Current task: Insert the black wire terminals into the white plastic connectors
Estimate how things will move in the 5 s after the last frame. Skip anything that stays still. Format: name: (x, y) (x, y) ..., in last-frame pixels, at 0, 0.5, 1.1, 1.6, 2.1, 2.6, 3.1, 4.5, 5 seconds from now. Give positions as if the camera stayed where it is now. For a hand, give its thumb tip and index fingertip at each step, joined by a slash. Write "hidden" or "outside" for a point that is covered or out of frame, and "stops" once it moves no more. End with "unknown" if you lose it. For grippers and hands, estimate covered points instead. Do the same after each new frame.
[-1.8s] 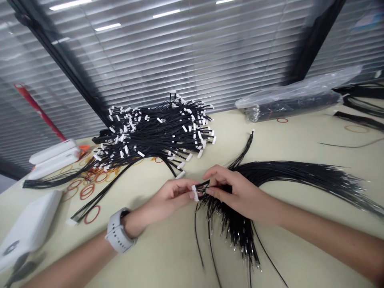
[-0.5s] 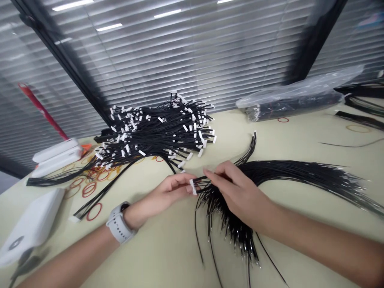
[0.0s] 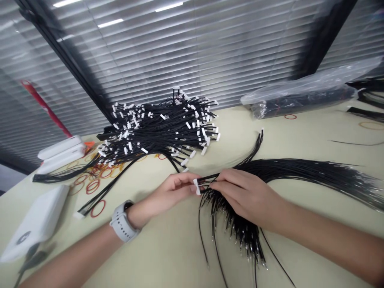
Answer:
left hand: (199, 187)/(204, 184) (201, 191)/(208, 187) (199, 184)/(206, 181) (200, 183)/(206, 182) (202, 189)/(209, 185) (202, 190)/(211, 186) (204, 192)/(213, 187) (200, 183)/(206, 179) (200, 185)/(206, 180)
right hand: (223, 187)/(211, 188) (219, 187)/(209, 189) (227, 194)/(222, 201) (225, 181)/(226, 189) (219, 187)/(210, 191) (222, 186)/(210, 190) (218, 189)/(207, 194) (220, 183)/(216, 191) (222, 181)/(226, 188)

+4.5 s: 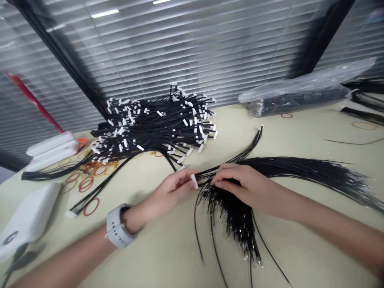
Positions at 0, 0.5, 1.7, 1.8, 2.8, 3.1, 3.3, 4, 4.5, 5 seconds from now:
white plastic connector with black wires: (194, 182) (195, 182) (197, 186) (197, 187) (198, 189) (198, 189) (198, 190) (197, 187) stops
left hand: (196, 181)/(202, 177) (196, 183)/(202, 178) (198, 187)/(206, 183) (199, 188)/(206, 183) (199, 189)/(207, 184) (200, 191)/(208, 186) (200, 191)/(209, 186) (200, 188)/(207, 183) stops
right hand: (216, 181)/(212, 189) (218, 179)/(222, 186) (217, 185)/(222, 195) (217, 185)/(222, 195) (217, 185)/(222, 195) (215, 183)/(220, 194) (216, 184)/(220, 195) (217, 181)/(219, 190) (218, 183)/(222, 193) (218, 184)/(223, 195)

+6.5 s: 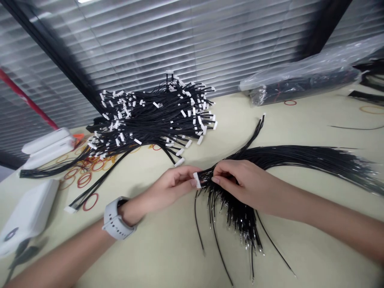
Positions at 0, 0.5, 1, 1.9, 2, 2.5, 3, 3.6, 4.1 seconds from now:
white plastic connector with black wires: (197, 181) (197, 181) (198, 182) (198, 180) (197, 178) (196, 180) (194, 175) stops
left hand: (199, 181)/(206, 176) (201, 182)/(208, 176) (201, 184)/(209, 176) (200, 181)/(209, 173) (200, 180)/(208, 173) (200, 181)/(208, 179) (196, 175)/(204, 173) (196, 174)/(204, 167) (195, 173)/(204, 166)
right hand: (214, 176)/(219, 186) (211, 177)/(215, 187) (208, 179)/(210, 188) (209, 179)/(206, 186) (210, 178)/(205, 184) (210, 179)/(212, 182) (219, 179)/(209, 182) (226, 179)/(219, 185) (234, 172)/(225, 180)

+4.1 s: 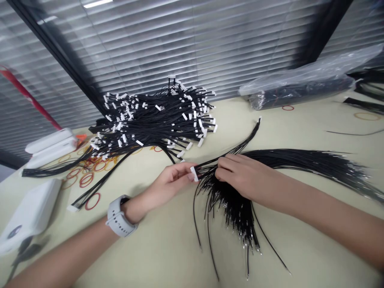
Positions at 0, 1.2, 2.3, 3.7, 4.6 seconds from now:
white plastic connector with black wires: (194, 174) (187, 166) (188, 168) (189, 171) (200, 184)
left hand: (196, 174)/(204, 167) (188, 166)/(193, 158) (189, 168)/(194, 161) (190, 170)/(197, 163) (201, 183)/(210, 175)
right hand: (233, 174)/(224, 182) (223, 170)/(227, 176) (226, 163)/(224, 166) (223, 167)/(221, 170) (218, 178)/(214, 186)

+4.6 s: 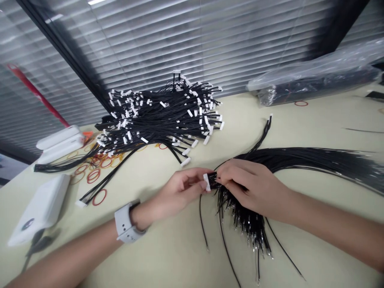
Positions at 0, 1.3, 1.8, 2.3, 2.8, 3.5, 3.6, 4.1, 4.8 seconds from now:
white plastic connector with black wires: (207, 182) (205, 180) (205, 179) (205, 179) (207, 180) (205, 176) (206, 176) (207, 177) (204, 173)
left hand: (208, 182)/(217, 173) (208, 178)/(216, 172) (208, 179)/(215, 174) (208, 178)/(216, 174) (208, 181)/(214, 173) (207, 176)/(209, 169) (207, 177)/(210, 170) (207, 180)/(211, 171) (206, 175)/(209, 166)
right hand: (226, 176)/(222, 185) (223, 180)/(220, 189) (225, 183)/(227, 200) (224, 181)/(223, 193) (229, 182)/(228, 192) (221, 176)/(216, 183) (219, 175)/(213, 178) (217, 179)/(219, 185) (215, 172)/(212, 176)

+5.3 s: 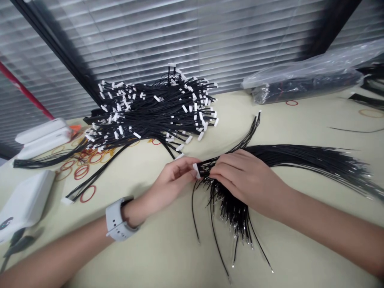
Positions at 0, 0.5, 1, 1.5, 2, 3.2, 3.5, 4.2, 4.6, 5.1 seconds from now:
right hand: (218, 172)/(214, 177) (227, 173)/(217, 182) (215, 173)/(212, 177) (221, 174)/(215, 181) (219, 174)/(213, 177) (220, 176)/(215, 181) (221, 177)/(216, 183) (215, 176)/(213, 184) stops

